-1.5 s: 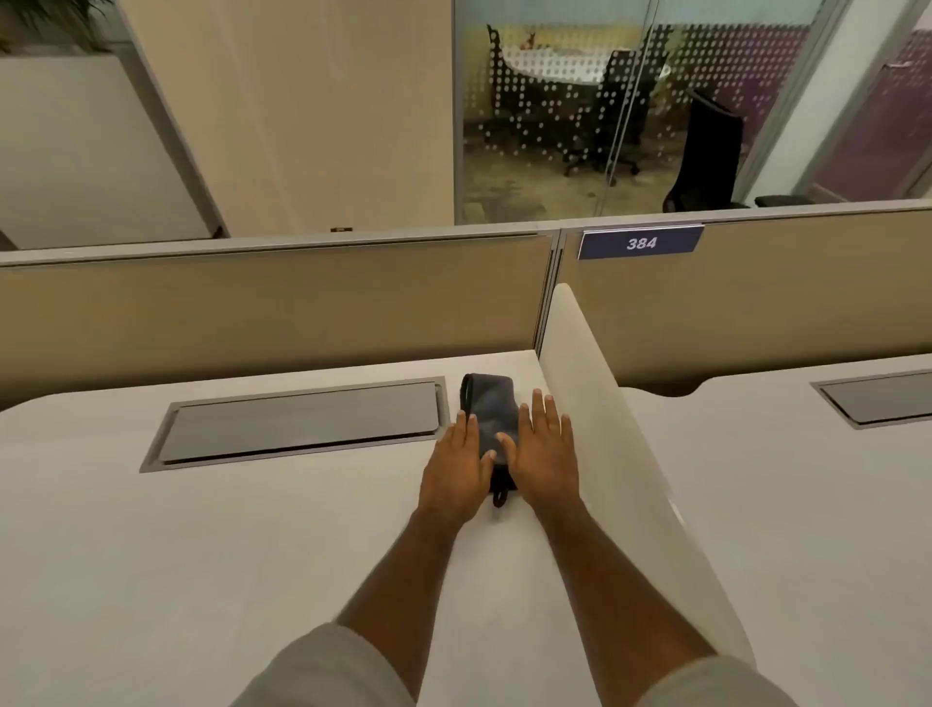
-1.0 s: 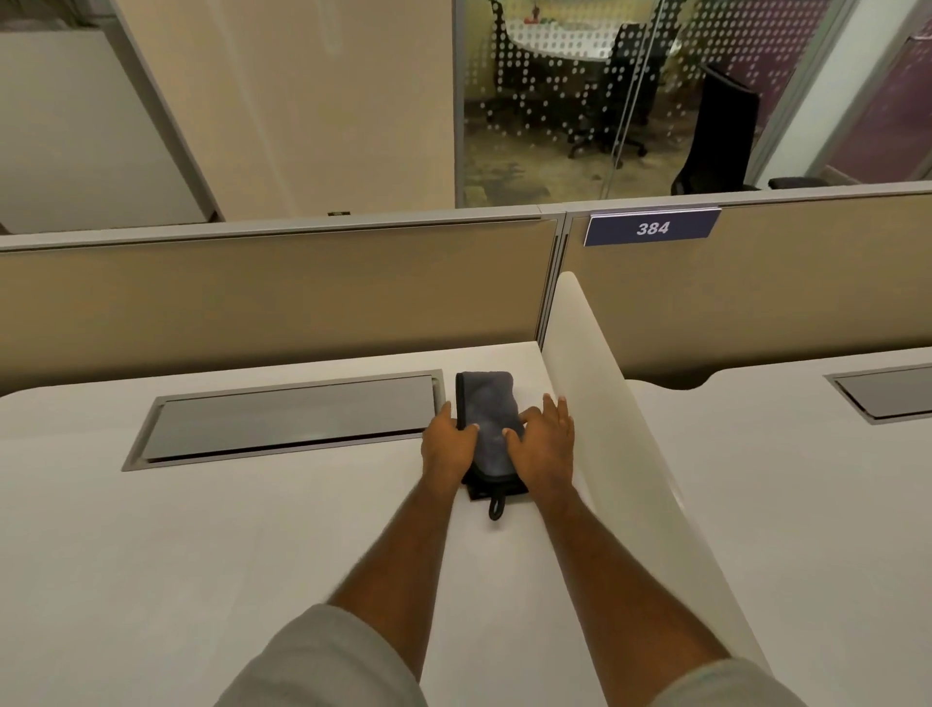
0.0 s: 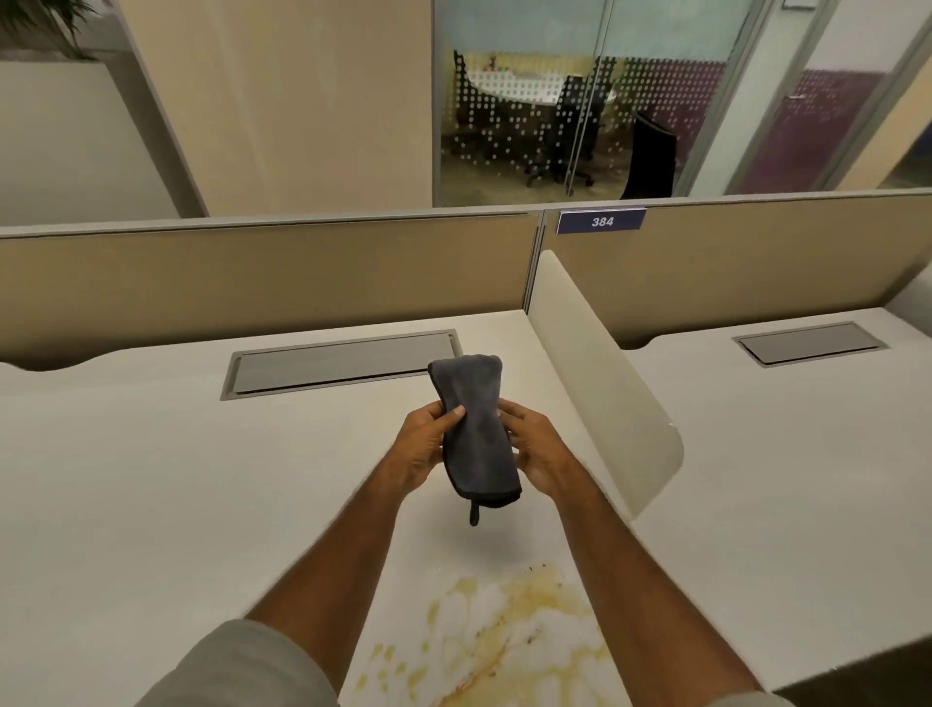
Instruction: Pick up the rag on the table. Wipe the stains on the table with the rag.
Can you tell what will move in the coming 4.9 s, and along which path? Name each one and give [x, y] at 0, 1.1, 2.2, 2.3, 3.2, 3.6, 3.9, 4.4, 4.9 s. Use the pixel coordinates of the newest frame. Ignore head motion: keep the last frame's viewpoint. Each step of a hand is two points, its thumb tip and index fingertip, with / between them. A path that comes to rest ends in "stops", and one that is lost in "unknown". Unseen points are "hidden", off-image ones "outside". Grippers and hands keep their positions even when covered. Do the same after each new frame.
dark grey rag: [475, 430] [499, 576] [593, 656] [586, 652] [568, 649] [567, 635] [496, 605] [543, 600] outside
left hand: [460, 407]/[464, 405] [469, 545]/[477, 541] [503, 620]/[491, 607] [499, 623]/[486, 612] [361, 620]/[338, 564] [347, 616]/[340, 563] [331, 609]/[338, 564] [327, 606]/[336, 565] [293, 624]/[292, 577]
right hand: [491, 407]/[488, 401] [525, 563]/[535, 531] [620, 606]/[653, 548] [609, 605]/[641, 550] [507, 648]/[526, 574] [520, 628]/[524, 568] [437, 613]/[448, 552] [500, 597]/[493, 549] outside/[444, 685]

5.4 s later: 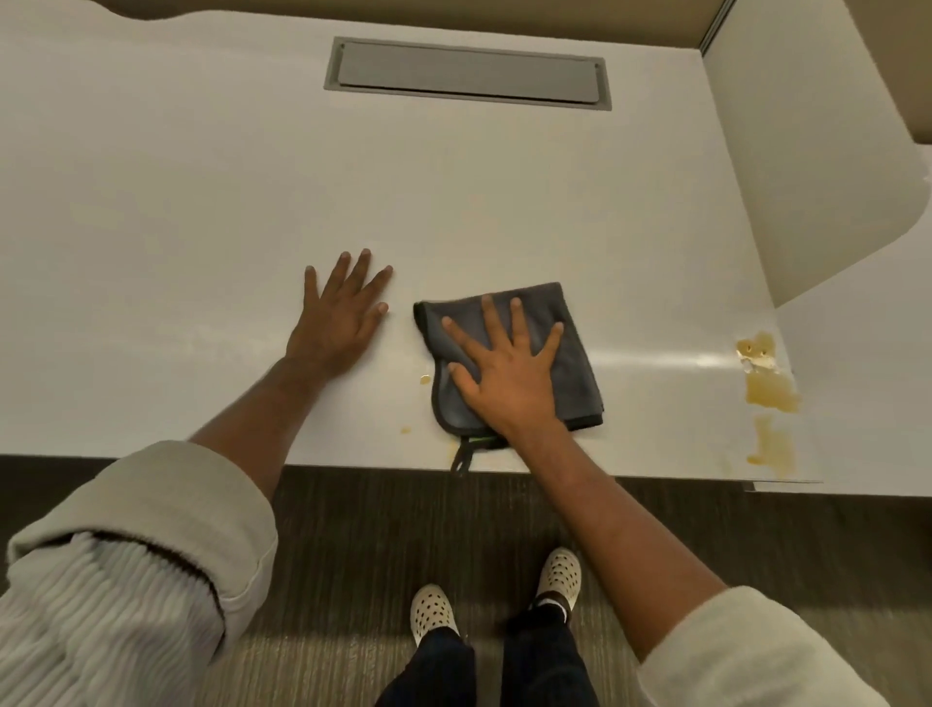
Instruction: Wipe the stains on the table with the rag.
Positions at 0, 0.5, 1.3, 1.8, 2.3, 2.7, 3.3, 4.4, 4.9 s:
dark grey rag: [508, 361] [534, 348] [467, 377] [488, 374] [516, 349] [521, 411] [557, 427] [742, 403] [726, 352]
left hand: [379, 305]/[383, 269] [379, 306]/[382, 269] [373, 303]/[381, 270] [374, 304]/[382, 271] [375, 304]/[382, 272] [370, 307]/[381, 274] [426, 318]/[416, 278] [634, 326]/[623, 289] [631, 320]/[624, 277]
right hand: [454, 367]/[452, 320] [481, 350]/[478, 305] [415, 394]/[403, 347] [434, 389]/[420, 349] [466, 364]/[449, 327] [483, 437]/[451, 401] [517, 454]/[489, 410] [692, 396]/[693, 349] [674, 335]/[691, 292]

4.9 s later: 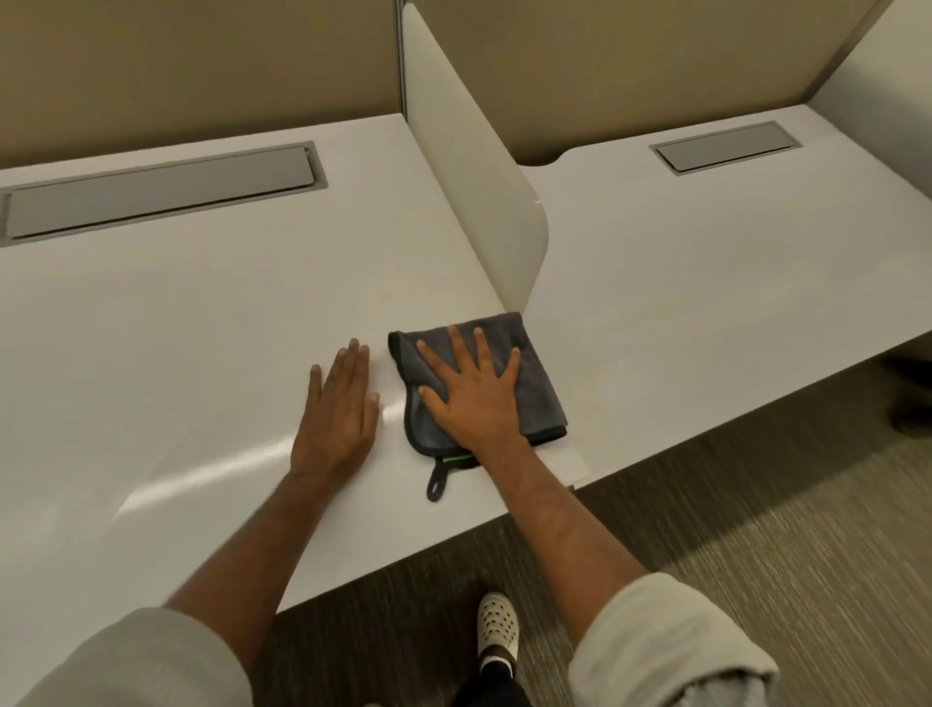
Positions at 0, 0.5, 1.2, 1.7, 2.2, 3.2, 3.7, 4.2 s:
dark grey rag: [476, 386] [468, 377] [495, 441] [457, 370] [478, 390] [430, 379] [495, 494] [544, 483]
left hand: [369, 394]/[359, 350] [384, 393]/[358, 347] [383, 395]/[353, 347] [387, 399]/[352, 343] [385, 399]/[354, 341] [354, 383]/[333, 331] [363, 385]/[361, 354] [377, 389]/[359, 351]
right hand: [424, 389]/[427, 342] [425, 388]/[439, 326] [455, 457]/[442, 402] [409, 381]/[406, 334] [439, 398]/[425, 356] [373, 391]/[375, 345] [460, 504]/[444, 452] [515, 491]/[504, 449]

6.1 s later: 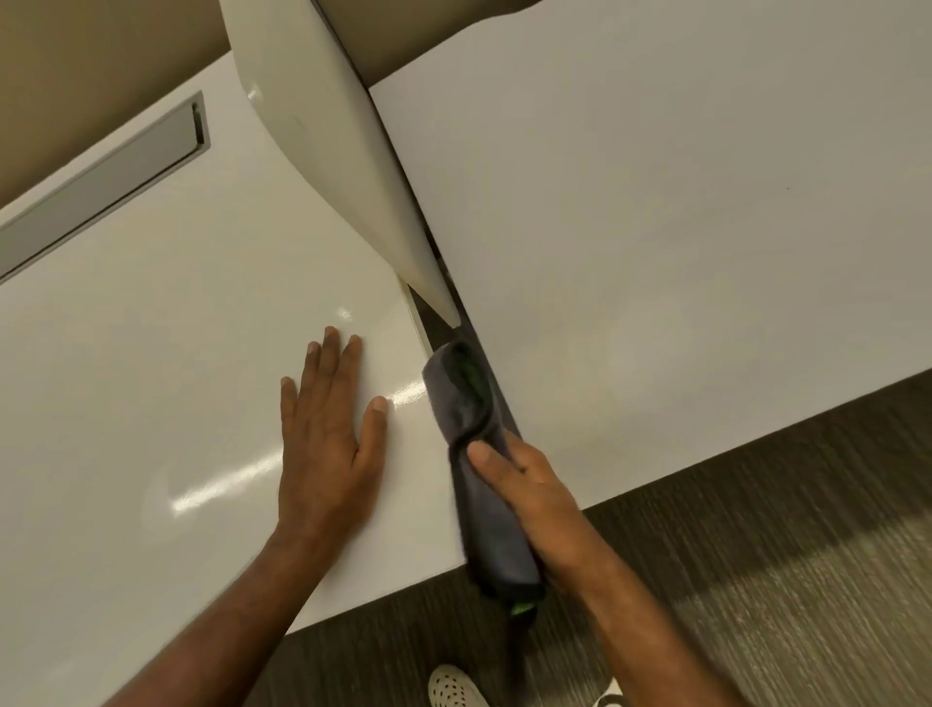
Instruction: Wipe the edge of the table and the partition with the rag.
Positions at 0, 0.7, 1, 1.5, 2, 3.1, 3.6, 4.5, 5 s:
dark grey rag: [485, 469] [462, 501] [424, 405] [449, 447] [442, 422] [453, 426] [442, 398] [473, 497] [476, 567]
left hand: [370, 396]/[344, 336] [381, 400]/[354, 338] [373, 397]/[349, 335] [377, 398]/[351, 336] [374, 399]/[348, 336] [370, 400]/[347, 336] [368, 399]/[349, 338] [366, 404]/[351, 342] [339, 424]/[364, 373]
right hand: [456, 459]/[437, 437] [432, 448]/[436, 378] [406, 361]/[413, 303] [429, 398]/[428, 338] [423, 378]/[421, 324] [428, 387]/[424, 343] [423, 359]/[421, 339] [455, 448]/[449, 410] [477, 511]/[481, 471]

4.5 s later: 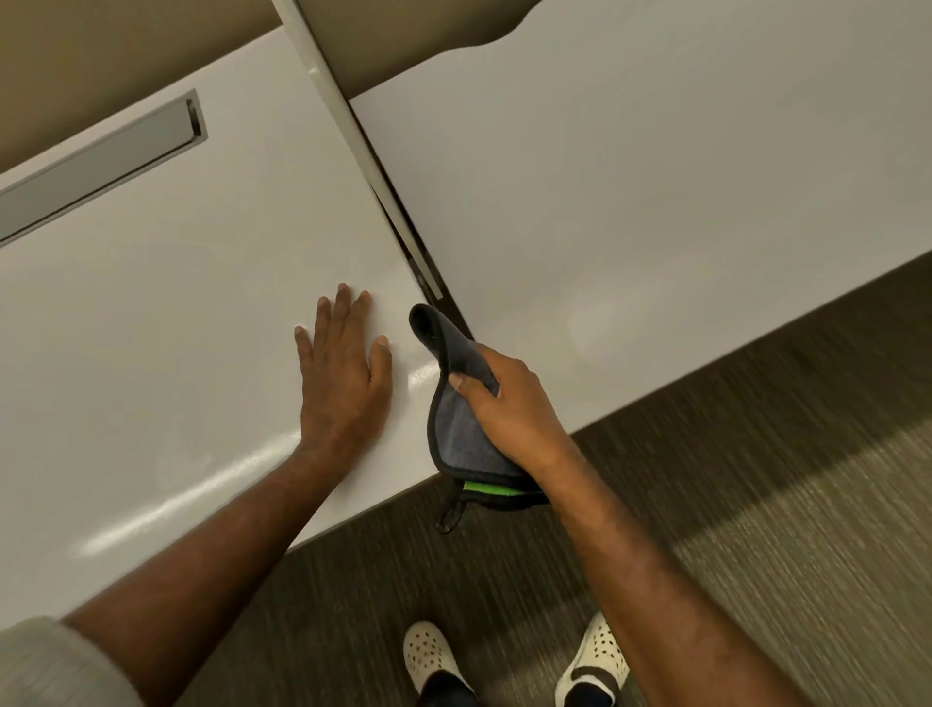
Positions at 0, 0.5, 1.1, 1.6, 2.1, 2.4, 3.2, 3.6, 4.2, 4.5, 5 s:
dark grey rag: [469, 411] [475, 463] [464, 454] [396, 490] [181, 608] [145, 620] [378, 498] [192, 590] [200, 583] [322, 518] [417, 468]
left hand: [376, 341]/[360, 294] [354, 356]/[376, 313] [272, 422]/[310, 390] [263, 416]/[305, 387] [249, 416]/[299, 384] [254, 412]/[292, 391] [266, 416]/[299, 395] [248, 423]/[296, 397] [242, 424]/[298, 394] [255, 422]/[304, 392] [265, 430]/[311, 386]
right hand: [455, 369]/[447, 344] [476, 413]/[476, 388] [478, 423]/[493, 401] [406, 476]/[474, 464] [190, 583]/[247, 585] [162, 594]/[211, 597] [378, 482]/[442, 480] [201, 576]/[262, 581] [210, 559]/[260, 563] [324, 505]/[376, 502] [416, 459]/[476, 444]

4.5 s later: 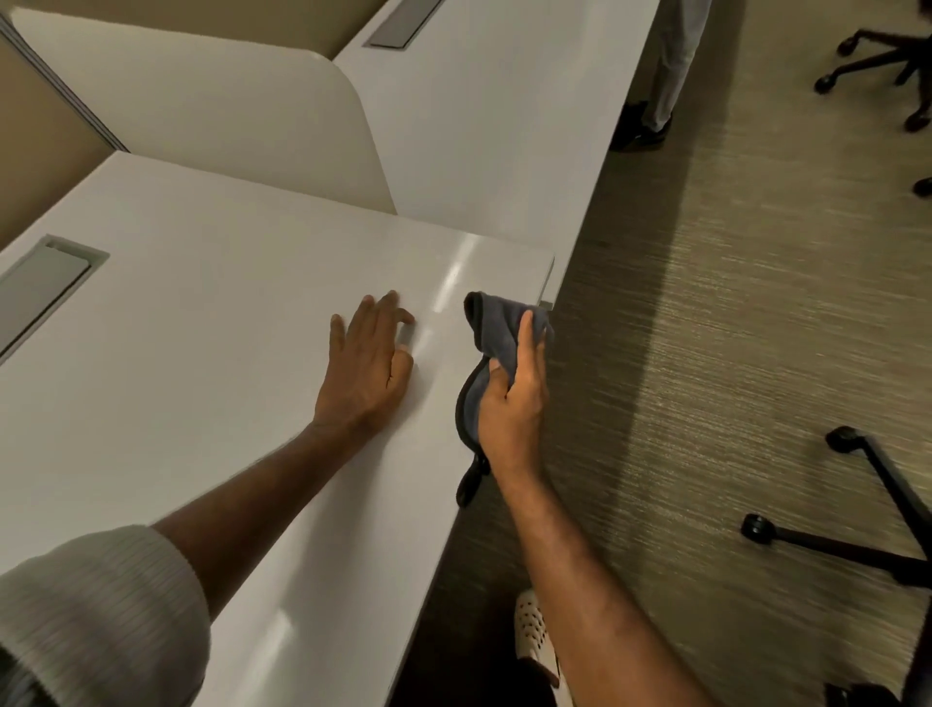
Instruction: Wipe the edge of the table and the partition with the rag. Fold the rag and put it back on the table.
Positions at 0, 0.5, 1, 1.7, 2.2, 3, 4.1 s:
dark grey rag: [498, 372] [524, 300] [545, 293] [455, 184] [356, 251] [282, 268] [114, 250]
left hand: [397, 348]/[408, 319] [407, 352]/[416, 300] [408, 345]/[391, 291] [394, 221]/[352, 237] [283, 249]/[293, 268] [228, 237]/[229, 242] outside/[39, 215]
right hand: [492, 361]/[530, 313] [521, 293]/[550, 248] [552, 261]/[544, 225] [416, 145]/[395, 134] [349, 121]/[324, 191] [287, 223]/[246, 191] [116, 203]/[100, 175]

